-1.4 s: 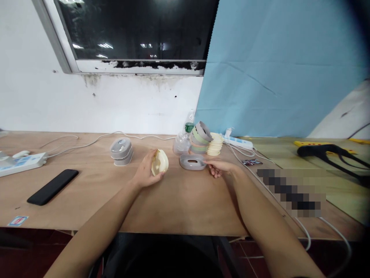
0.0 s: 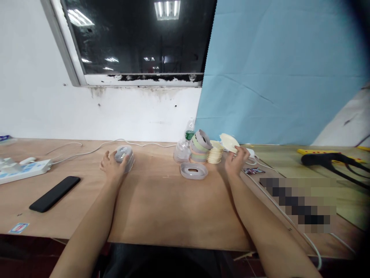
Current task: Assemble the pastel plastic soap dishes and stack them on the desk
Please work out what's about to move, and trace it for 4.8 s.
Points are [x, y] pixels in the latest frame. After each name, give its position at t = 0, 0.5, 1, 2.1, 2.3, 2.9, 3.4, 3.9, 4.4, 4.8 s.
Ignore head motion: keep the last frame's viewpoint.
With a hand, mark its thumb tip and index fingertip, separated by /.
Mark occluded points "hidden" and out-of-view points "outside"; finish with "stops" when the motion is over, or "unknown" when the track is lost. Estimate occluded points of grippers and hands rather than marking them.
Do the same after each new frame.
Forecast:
cream soap dish insert: [230, 143] [222, 142] [218, 145] stops
gray soap dish shell: [124, 156] [124, 156] [123, 156] [163, 177] [164, 178] [161, 176] [142, 167] [142, 169] [145, 171] [146, 172]
clear soap dish lid: [123, 152] [124, 152] [122, 153] [164, 172] [165, 173] [164, 176] [161, 178] [168, 169] [166, 169] [165, 167]
left hand: [126, 156]/[116, 152] [128, 158]/[117, 153] [129, 159]/[113, 152] [162, 186]/[162, 164] [164, 188]/[164, 165] [158, 182]/[158, 161] [137, 161]/[137, 156] [136, 161]/[137, 156] [140, 163]/[141, 157] [142, 164]/[142, 158]
right hand: [232, 153]/[234, 147] [222, 148]/[226, 141] [220, 150]/[226, 142] [168, 187]/[168, 168] [173, 184]/[171, 168] [173, 186]/[171, 172] [167, 173]/[166, 168] [172, 169]/[176, 163] [165, 180]/[165, 173] [169, 174]/[167, 168]

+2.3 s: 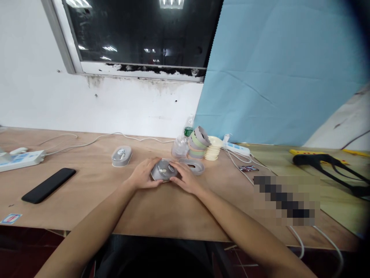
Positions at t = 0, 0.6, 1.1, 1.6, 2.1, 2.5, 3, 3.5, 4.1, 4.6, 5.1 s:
gray soap dish shell: [163, 171] [160, 170] [140, 161] [141, 162] [144, 164] [145, 165] [147, 166] [153, 165] [156, 161] [184, 151] [195, 162]
clear soap dish lid: [164, 167] [163, 170] [159, 172] [166, 163] [164, 163] [163, 161] [164, 155] stops
left hand: [161, 181]/[162, 159] [156, 176]/[157, 155] [135, 155]/[135, 150] [135, 155]/[135, 149] [139, 157]/[139, 151] [140, 158]/[141, 152] [142, 158]/[142, 152] [153, 168]/[149, 150] [153, 167]/[149, 149] [155, 170]/[150, 149] [155, 170]/[152, 152]
right hand: [170, 178]/[169, 163] [170, 180]/[169, 166] [165, 168]/[164, 163] [169, 164]/[174, 158] [162, 174]/[162, 167] [166, 169]/[165, 163] [161, 174]/[160, 162] [158, 179]/[157, 169] [165, 168]/[164, 166] [198, 153]/[197, 149] [204, 153]/[206, 159]

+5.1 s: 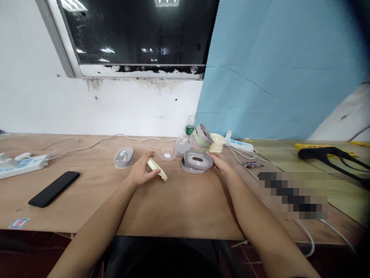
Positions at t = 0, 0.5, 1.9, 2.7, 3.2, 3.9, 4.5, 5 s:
gray soap dish shell: [198, 161] [194, 162] [186, 163] stops
cream soap dish insert: [157, 169] [157, 169] [241, 138] hidden hidden [213, 160] [215, 167] [221, 166]
left hand: [158, 170]/[154, 152] [158, 170]/[155, 153] [139, 153]/[137, 148] [129, 154]/[124, 151] [129, 154]/[125, 152] [130, 155]/[122, 152] [130, 156]/[121, 152] [134, 159]/[123, 152]
right hand: [206, 151]/[208, 157] [202, 153]/[203, 159] [240, 149]/[231, 146] unknown

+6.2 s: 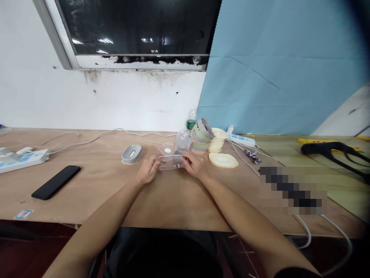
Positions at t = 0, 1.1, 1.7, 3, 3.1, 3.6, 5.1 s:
gray soap dish shell: [132, 154] [132, 154] [132, 154] [135, 151] [137, 148] [175, 153] [169, 150]
clear soap dish lid: [170, 162] [176, 144] [165, 145] stops
left hand: [159, 161]/[163, 156] [176, 177]/[179, 161] [167, 152]/[166, 152] [141, 155]/[129, 147] [143, 151]/[131, 144] [175, 164]/[167, 145] [172, 162]/[160, 142]
right hand: [182, 160]/[182, 157] [190, 151]/[190, 146] [191, 150]/[191, 148] [189, 151]/[188, 151] [190, 151]/[188, 151] [175, 168]/[176, 163] [194, 152]/[188, 149]

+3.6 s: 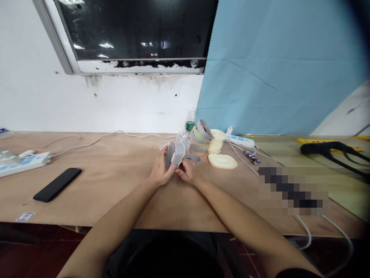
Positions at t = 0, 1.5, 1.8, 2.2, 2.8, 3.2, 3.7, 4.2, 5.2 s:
gray soap dish shell: [174, 154] [168, 151] [168, 152] [163, 152] [165, 151] [164, 149] [177, 146] [184, 155] [184, 155]
cream soap dish insert: hidden [185, 155] [182, 154] [207, 140] [220, 159] [226, 159] stops
left hand: [174, 165]/[166, 146] [171, 163]/[159, 144] [171, 163]/[159, 144] [171, 161]/[157, 141] [171, 161]/[156, 142] [172, 161]/[153, 143] [174, 164]/[160, 144] [174, 167]/[169, 151] [177, 176]/[177, 166]
right hand: [174, 169]/[175, 165] [193, 153]/[188, 150] [186, 157]/[185, 156] [220, 147]/[217, 148] [222, 161]/[225, 161] [194, 160]/[194, 155] [188, 159]/[184, 155] [192, 159]/[189, 156] [186, 164]/[188, 152]

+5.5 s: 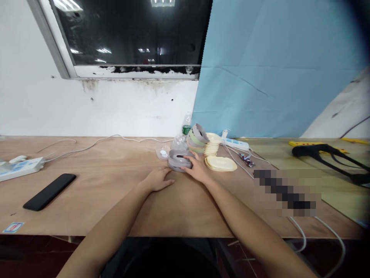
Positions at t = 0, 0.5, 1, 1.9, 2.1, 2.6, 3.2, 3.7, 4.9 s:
gray soap dish shell: [179, 168] [179, 168] [179, 168] [171, 170] [172, 170] [175, 168] stops
gray soap dish shell: [179, 164] [179, 164] [179, 164] [171, 165] [172, 165] [175, 164] stops
gray soap dish shell: [180, 159] [180, 159] [180, 159] [171, 159] [172, 160] [175, 158] stops
left hand: [174, 182]/[174, 170] [175, 183]/[173, 171] [175, 183]/[172, 170] [168, 170]/[158, 155] [168, 169]/[158, 156] [169, 171]/[162, 157] [171, 178]/[163, 160] stops

